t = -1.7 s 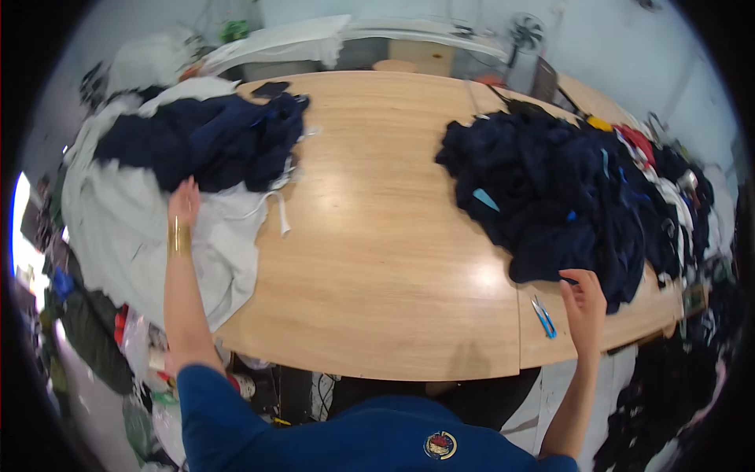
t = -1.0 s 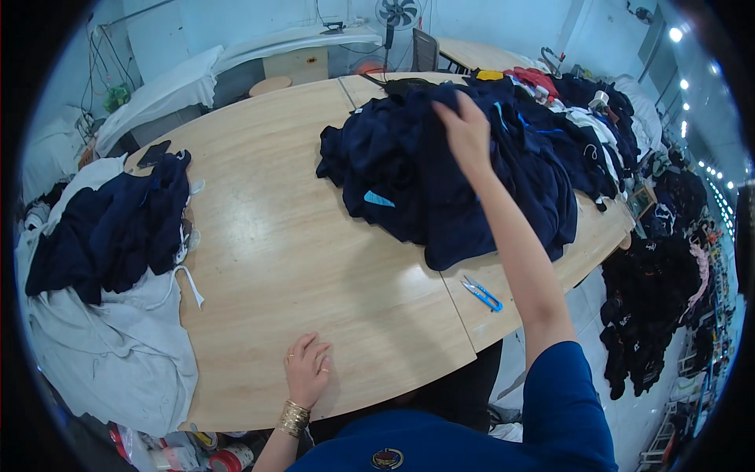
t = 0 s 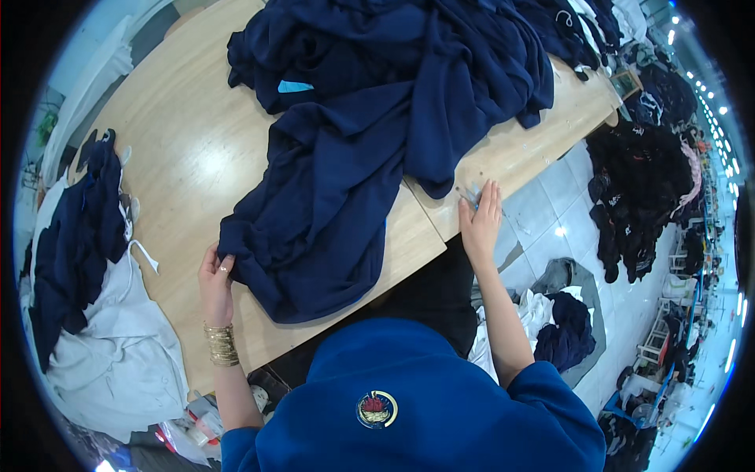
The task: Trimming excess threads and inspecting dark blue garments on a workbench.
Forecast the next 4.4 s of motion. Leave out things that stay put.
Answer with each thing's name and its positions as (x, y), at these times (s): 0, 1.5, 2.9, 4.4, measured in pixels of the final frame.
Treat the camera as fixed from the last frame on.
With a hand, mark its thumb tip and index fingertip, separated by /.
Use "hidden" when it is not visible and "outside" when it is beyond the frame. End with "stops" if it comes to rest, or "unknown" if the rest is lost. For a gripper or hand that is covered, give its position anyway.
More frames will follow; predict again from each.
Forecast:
navy pants with blue trim: (324, 206) (210, 281) (218, 279) (230, 276)
blue thread snips: (478, 201) (306, 229) (249, 237) (282, 259)
left hand: (229, 256)/(229, 240) (298, 247)/(308, 241) (305, 274)/(307, 239) (312, 251)/(308, 227)
right hand: (468, 202)/(493, 181) (337, 238)/(329, 208) (328, 221)/(319, 221) (343, 259)/(355, 240)

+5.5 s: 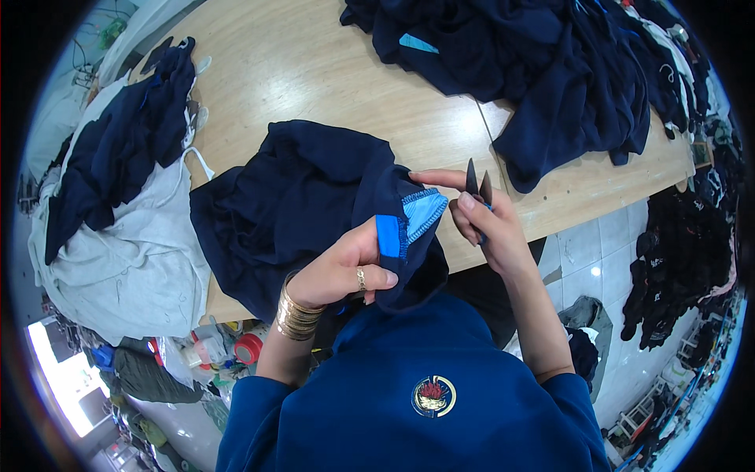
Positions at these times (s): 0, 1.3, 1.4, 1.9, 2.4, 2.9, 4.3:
blue thread snips: (479, 197) (471, 233) (468, 232) (474, 231) (468, 230) stops
left hand: (394, 274)/(412, 219) (430, 225)/(430, 203) (432, 227)/(431, 204) (433, 218)/(433, 201) (433, 218)/(433, 204) stops
right hand: (451, 202)/(425, 181) (453, 242)/(472, 220) (452, 239)/(470, 220) (457, 236)/(474, 220) (448, 234)/(467, 219) (448, 236)/(466, 220) (451, 235)/(468, 225)

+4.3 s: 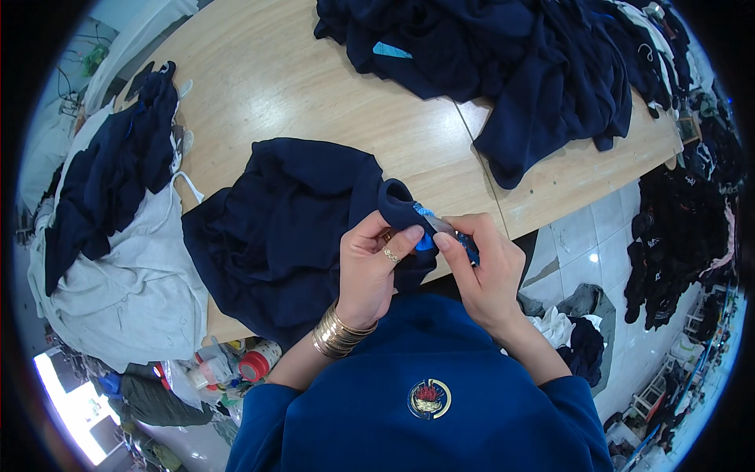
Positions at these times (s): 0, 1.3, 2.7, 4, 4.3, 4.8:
navy pants with blue trim: (297, 229) (277, 237) (267, 241) stops
blue thread snips: (449, 231) (473, 164) (390, 175) (391, 239) (400, 267) (350, 239)
left hand: (417, 230)/(416, 210) (201, 240)/(209, 216) (350, 228)/(356, 227) (342, 233)/(346, 221) (346, 232)/(342, 205) (275, 285)/(269, 258)
right hand: (435, 238)/(451, 227) (453, 184)/(450, 178) (363, 191)/(383, 180) (375, 258)/(380, 233) (374, 253)/(367, 239) (340, 270)/(343, 251)

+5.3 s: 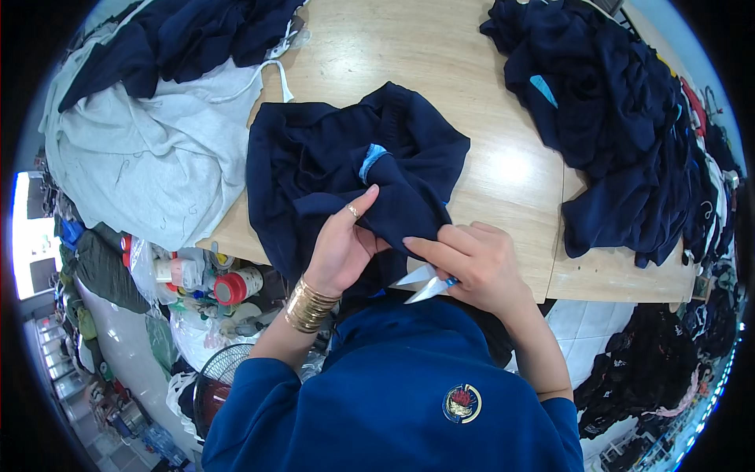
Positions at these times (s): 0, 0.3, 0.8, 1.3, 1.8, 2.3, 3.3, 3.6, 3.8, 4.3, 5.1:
blue thread snips: (428, 282) (484, 283) (490, 253) (455, 258) (453, 261) (479, 236) (472, 248) (465, 251) (463, 251) (461, 247) (494, 225)
left hand: (369, 193)/(397, 200) (392, 224)/(409, 209) (411, 243)/(404, 217) (415, 257)/(413, 223) (419, 253)/(408, 226) (417, 249)/(409, 223) (418, 250)/(408, 226) (414, 253)/(406, 219) (415, 250)/(410, 220) (420, 245)/(412, 225) (309, 228)/(313, 223)
right hand: (437, 261)/(415, 240) (474, 267)/(462, 242) (453, 254)/(460, 223) (451, 250)/(440, 239) (446, 247)/(442, 238) (459, 235)/(470, 217) (460, 250)/(473, 246) (454, 256)/(469, 251) (453, 254)/(467, 250) (451, 251)/(467, 245) (472, 231)/(470, 223)

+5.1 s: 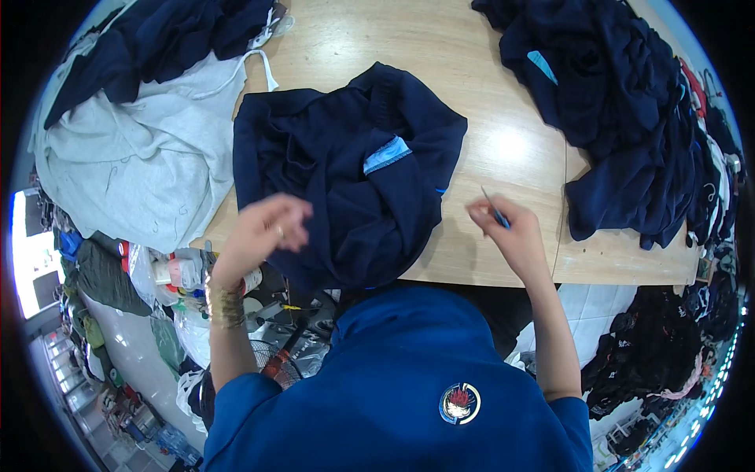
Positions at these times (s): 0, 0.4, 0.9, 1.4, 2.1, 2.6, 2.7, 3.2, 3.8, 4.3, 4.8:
navy pants with blue trim: (344, 177) (359, 182) (396, 169) (404, 159) (407, 143) (409, 149) (407, 149) (405, 146) (404, 147) (409, 148) (416, 150)
blue thread snips: (497, 210) (641, 195) (463, 273) (527, 160) (456, 201) (540, 167) (526, 178) (427, 196) (462, 196) (482, 221) (524, 235)
left hand: (301, 221)/(306, 215) (331, 180)/(320, 136) (377, 275)/(377, 261) (321, 149)/(321, 150) (390, 163)/(383, 126) (329, 175)/(331, 155) (340, 186)/(339, 166) (365, 193)/(371, 166) (394, 231)/(396, 217) (401, 194)/(415, 200) (417, 215)/(428, 213)
right hand: (474, 217)/(472, 209) (607, 183)/(609, 172) (456, 267)/(443, 254) (503, 163)/(508, 156) (445, 201)/(456, 192) (527, 162)/(532, 161) (515, 173)/(520, 171) (410, 194)/(426, 181) (432, 200)/(435, 201) (447, 229)/(453, 231) (481, 239)/(486, 238)

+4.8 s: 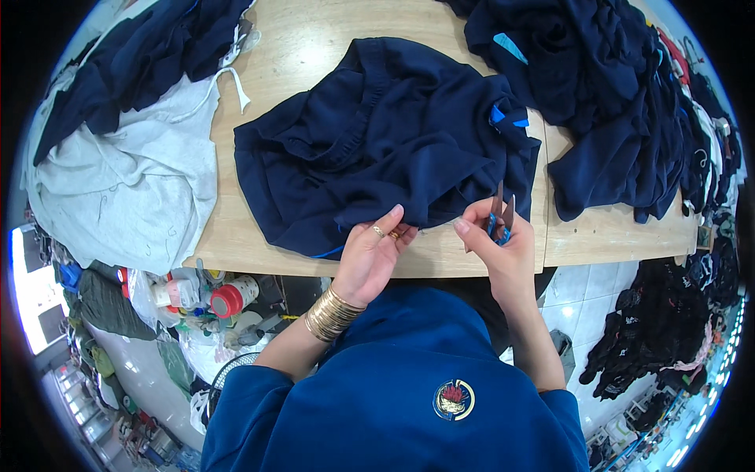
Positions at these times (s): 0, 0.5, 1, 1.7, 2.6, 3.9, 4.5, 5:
blue thread snips: (501, 218) (466, 225) (456, 221) (549, 212) (513, 233) (471, 220) (458, 218) (459, 221)
left hand: (391, 211)/(403, 208) (394, 213)/(404, 208) (412, 227)/(414, 212) (411, 225)/(412, 212) (415, 217)/(422, 209) (424, 226)/(427, 214) (413, 239)/(409, 217) (411, 237)/(408, 214)
right hand: (457, 227)/(463, 226) (449, 242)/(465, 214) (448, 228)/(463, 207) (573, 195)/(541, 175) (476, 243)/(480, 239) (452, 234)/(467, 210) (445, 226)/(466, 209) (443, 230)/(467, 212)

